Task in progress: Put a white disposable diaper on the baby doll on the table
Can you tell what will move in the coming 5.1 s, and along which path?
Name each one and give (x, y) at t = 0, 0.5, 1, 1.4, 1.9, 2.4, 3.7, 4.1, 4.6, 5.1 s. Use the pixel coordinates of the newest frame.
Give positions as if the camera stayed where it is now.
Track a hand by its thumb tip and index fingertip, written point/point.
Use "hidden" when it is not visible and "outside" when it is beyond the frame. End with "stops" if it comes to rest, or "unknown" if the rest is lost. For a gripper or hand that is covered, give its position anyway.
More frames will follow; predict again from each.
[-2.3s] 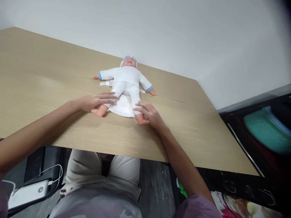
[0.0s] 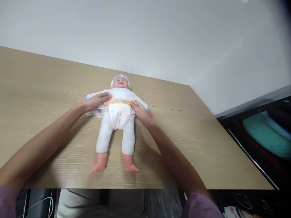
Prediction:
white disposable diaper: (120, 113) (122, 118) (119, 117) (119, 116) (117, 117) (118, 119) (114, 116) (113, 116) (114, 118) (115, 118)
left hand: (114, 96)/(111, 100) (130, 103)/(128, 100) (136, 117)/(135, 108) (135, 117)/(135, 108) (132, 117)/(133, 107) (134, 114)/(134, 101) (97, 114)/(88, 116) (103, 103)/(95, 109) (108, 99)/(108, 100) (110, 102)/(108, 104)
right hand: (130, 100)/(130, 106) (139, 116)/(141, 116) (138, 119)/(143, 120) (143, 114)/(145, 119) (128, 107)/(130, 108) (132, 121)/(128, 108) (104, 111)/(107, 100) (104, 111)/(105, 98) (109, 103)/(108, 96) (110, 103)/(109, 96)

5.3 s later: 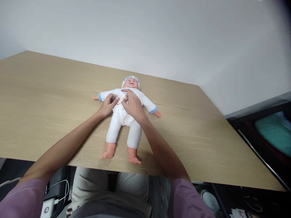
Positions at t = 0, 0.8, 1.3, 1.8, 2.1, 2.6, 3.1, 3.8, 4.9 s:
left hand: (121, 98)/(117, 100) (123, 124)/(115, 124) (126, 123)/(118, 124) (125, 123)/(120, 125) (125, 124)/(118, 122) (124, 122)/(116, 117) (125, 123)/(120, 119) (126, 119)/(123, 117) (113, 108)/(111, 104)
right hand: (126, 100)/(121, 92) (131, 127)/(132, 128) (128, 128)/(128, 125) (128, 127)/(128, 124) (128, 128)/(128, 125) (133, 124)/(137, 119) (132, 124)/(133, 125) (132, 123)/(135, 126) (152, 109)/(153, 104)

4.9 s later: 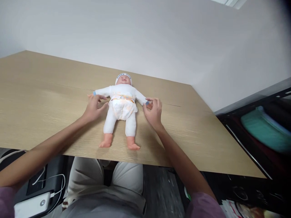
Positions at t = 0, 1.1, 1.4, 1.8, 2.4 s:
baby doll in white outfit: (122, 99) (136, 135) outside (115, 215) outside
white disposable diaper: (122, 107) (148, 153) outside outside outside
left hand: (108, 103)/(106, 100) (105, 143)/(99, 127) outside outside/(84, 212) outside
right hand: (145, 104)/(145, 100) (147, 116)/(144, 112) (142, 191)/(132, 178) (130, 184)/(126, 180) (135, 182)/(137, 188)

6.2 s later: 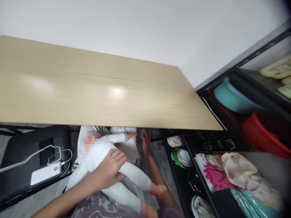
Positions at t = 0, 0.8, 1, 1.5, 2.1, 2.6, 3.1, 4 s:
baby doll in white outfit: (107, 162) (101, 166) (98, 168) (112, 170) (122, 128) (117, 99) (116, 81) (116, 74)
left hand: (123, 173)/(131, 165) (81, 170)/(76, 166) (78, 173)/(68, 167) (86, 169)/(87, 156) (101, 117)/(91, 111) (102, 93)/(95, 91) (104, 75)/(96, 75) (96, 75)/(92, 69)

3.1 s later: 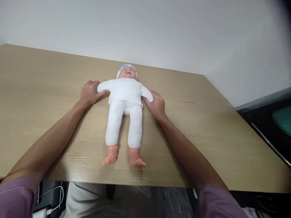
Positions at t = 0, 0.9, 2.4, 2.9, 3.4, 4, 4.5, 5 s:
baby doll in white outfit: (126, 99) (126, 89) (126, 94) (126, 94) (126, 94) (126, 94) (126, 94) (128, 93)
white disposable diaper: hidden hidden (139, 201) outside outside outside (122, 182) (125, 183)
left hand: (109, 91)/(100, 89) (100, 90)/(96, 81) (134, 189)/(129, 187) outside outside/(110, 198) outside/(102, 193) (102, 137)/(115, 128) (125, 131)/(135, 134)
right hand: (143, 96)/(146, 94) (147, 94)/(150, 89) (148, 186)/(147, 185) unknown

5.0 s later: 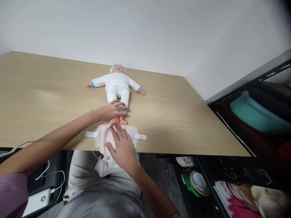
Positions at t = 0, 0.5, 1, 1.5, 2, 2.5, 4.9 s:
baby doll in white outfit: (118, 87) (115, 77) (111, 76) (108, 75) (114, 79) (116, 87) (117, 98)
white disposable diaper: (115, 148) (114, 155) (116, 116) (115, 113) (113, 109) (113, 109) (115, 98)
left hand: (117, 117)/(124, 119) (128, 97)/(132, 88) (126, 83)/(128, 76) (125, 83)/(127, 76) (123, 102)/(127, 93) (94, 112)/(107, 109) (106, 81)/(107, 91)
right hand: (106, 143)/(110, 127) (106, 131)/(107, 118) (109, 101)/(109, 96) unknown

